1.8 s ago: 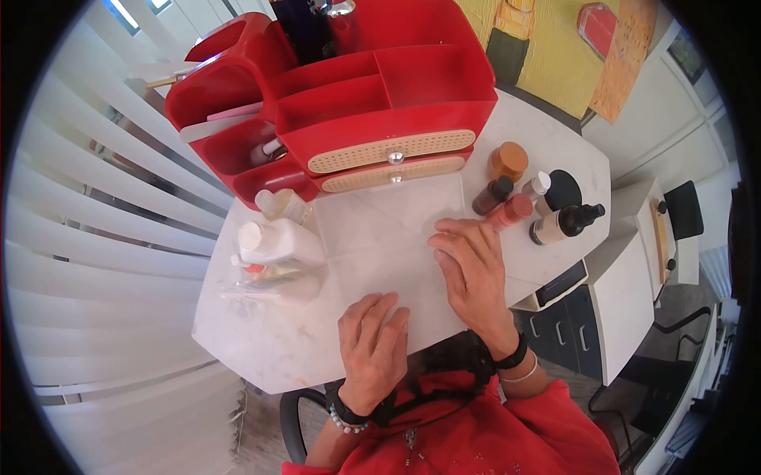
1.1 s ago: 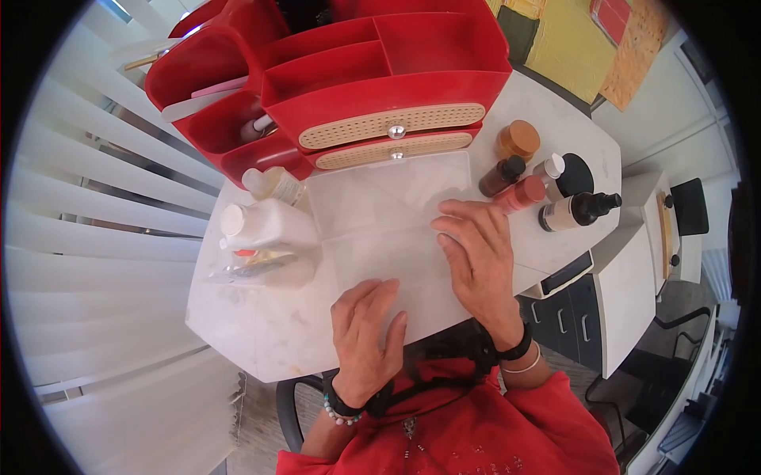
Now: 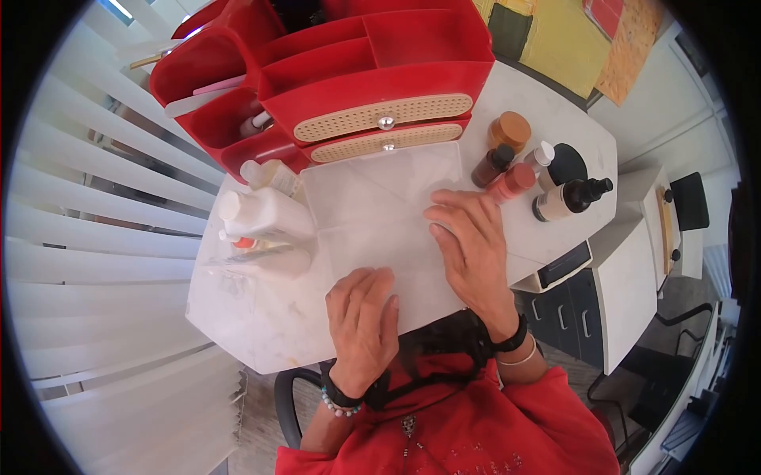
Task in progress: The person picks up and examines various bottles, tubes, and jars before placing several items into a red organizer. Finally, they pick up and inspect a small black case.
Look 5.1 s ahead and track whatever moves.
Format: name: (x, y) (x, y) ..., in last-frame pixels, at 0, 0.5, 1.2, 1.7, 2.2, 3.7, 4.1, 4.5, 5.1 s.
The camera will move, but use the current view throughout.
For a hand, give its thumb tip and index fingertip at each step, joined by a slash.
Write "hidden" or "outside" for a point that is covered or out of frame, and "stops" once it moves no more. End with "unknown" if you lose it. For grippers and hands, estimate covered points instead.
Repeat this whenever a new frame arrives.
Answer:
shiny silver bottle: outside outside outside outside outside outside (398, 20) (515, 172) (540, 214)
right hand: (437, 229)/(434, 215) (438, 233)/(437, 219) (449, 228)/(448, 204) (450, 222)/(450, 198) (452, 218)/(450, 198) outside outside (580, 167)/(566, 123) (561, 218)/(570, 188)

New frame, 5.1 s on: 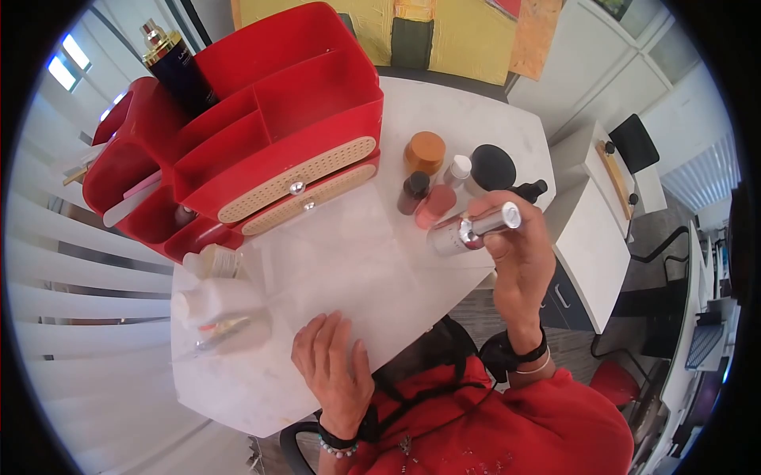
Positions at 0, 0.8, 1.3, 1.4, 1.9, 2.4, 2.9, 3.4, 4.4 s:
shiny silver bottle: (466, 232) (445, 227) stops
right hand: (487, 231)/(491, 198) (442, 232)/(456, 195) (442, 232)/(470, 194) (412, 240)/(431, 199) (214, 225)/(180, 183) (184, 183)/(158, 143) (170, 166)/(148, 127) (177, 171)/(160, 140) (174, 174)/(167, 155)

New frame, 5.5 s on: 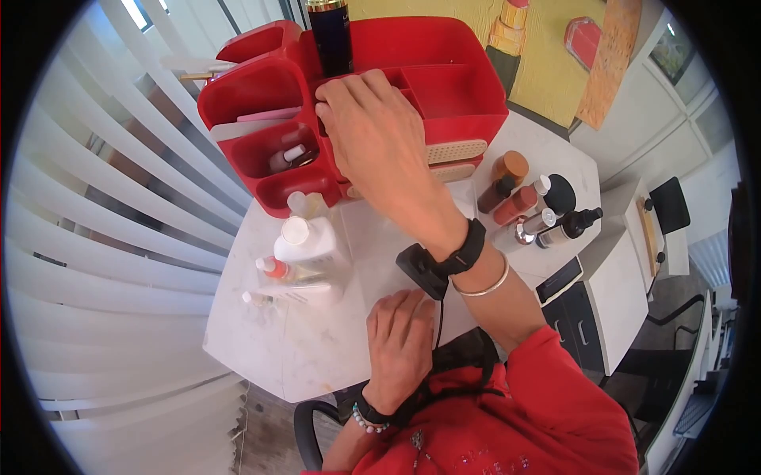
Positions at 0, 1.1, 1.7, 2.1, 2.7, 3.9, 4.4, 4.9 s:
right hand: (329, 113)/(334, 107) (339, 119)/(335, 110) (338, 123)/(336, 112) (337, 124)/(339, 119) (340, 126)/(340, 123) stops

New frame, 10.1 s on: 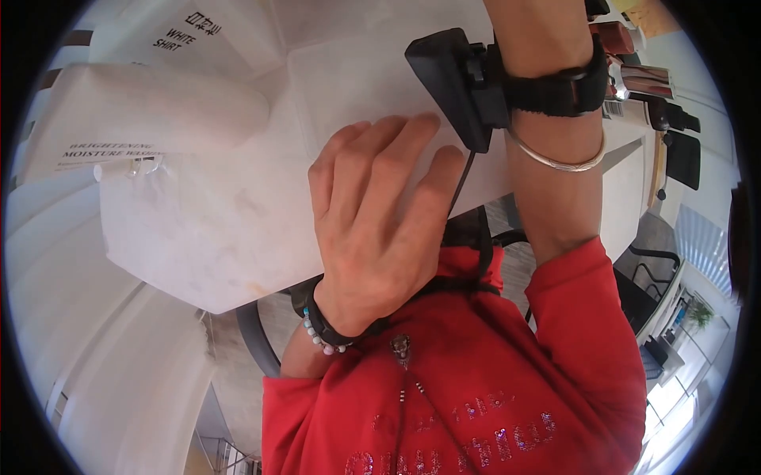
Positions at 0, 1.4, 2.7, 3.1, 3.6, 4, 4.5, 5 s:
left hand: (430, 176)/(444, 155) (439, 207)/(459, 178) (281, 234)/(239, 230) (284, 231)/(246, 226) (273, 240)/(243, 232) (277, 235)/(250, 226) (294, 369)/(193, 377) (258, 242)/(169, 217)

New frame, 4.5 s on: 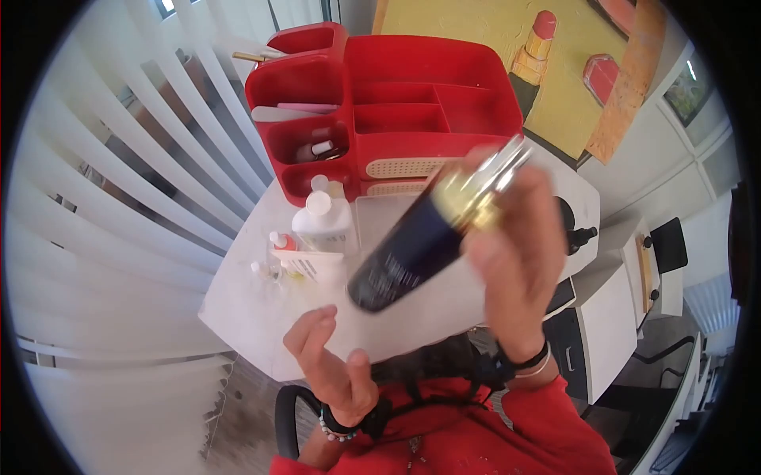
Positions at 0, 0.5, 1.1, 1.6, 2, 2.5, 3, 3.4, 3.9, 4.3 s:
dark blue bottle with gold pump: (426, 237) (307, 311) (311, 306) stops
small black case: hidden hidden hidden hidden hidden hidden hidden (587, 327) (464, 284) (464, 283)
left hand: (357, 340)/(330, 323) (338, 320)/(302, 296) (333, 321)/(290, 301) (344, 389)/(335, 378) (419, 386)/(421, 381) (409, 368)/(418, 365) (442, 315)/(455, 310) (501, 333)/(488, 286) (466, 313)/(420, 257) (466, 315)/(420, 259)
right hand: (458, 235)/(480, 162) (344, 348)/(335, 295) (402, 324)/(401, 301) (584, 311)/(590, 300) (550, 304)/(570, 286) (535, 301)/(556, 287) (541, 302)/(565, 284) (600, 349)/(586, 302) (523, 285)/(475, 270) (502, 296)/(495, 255)

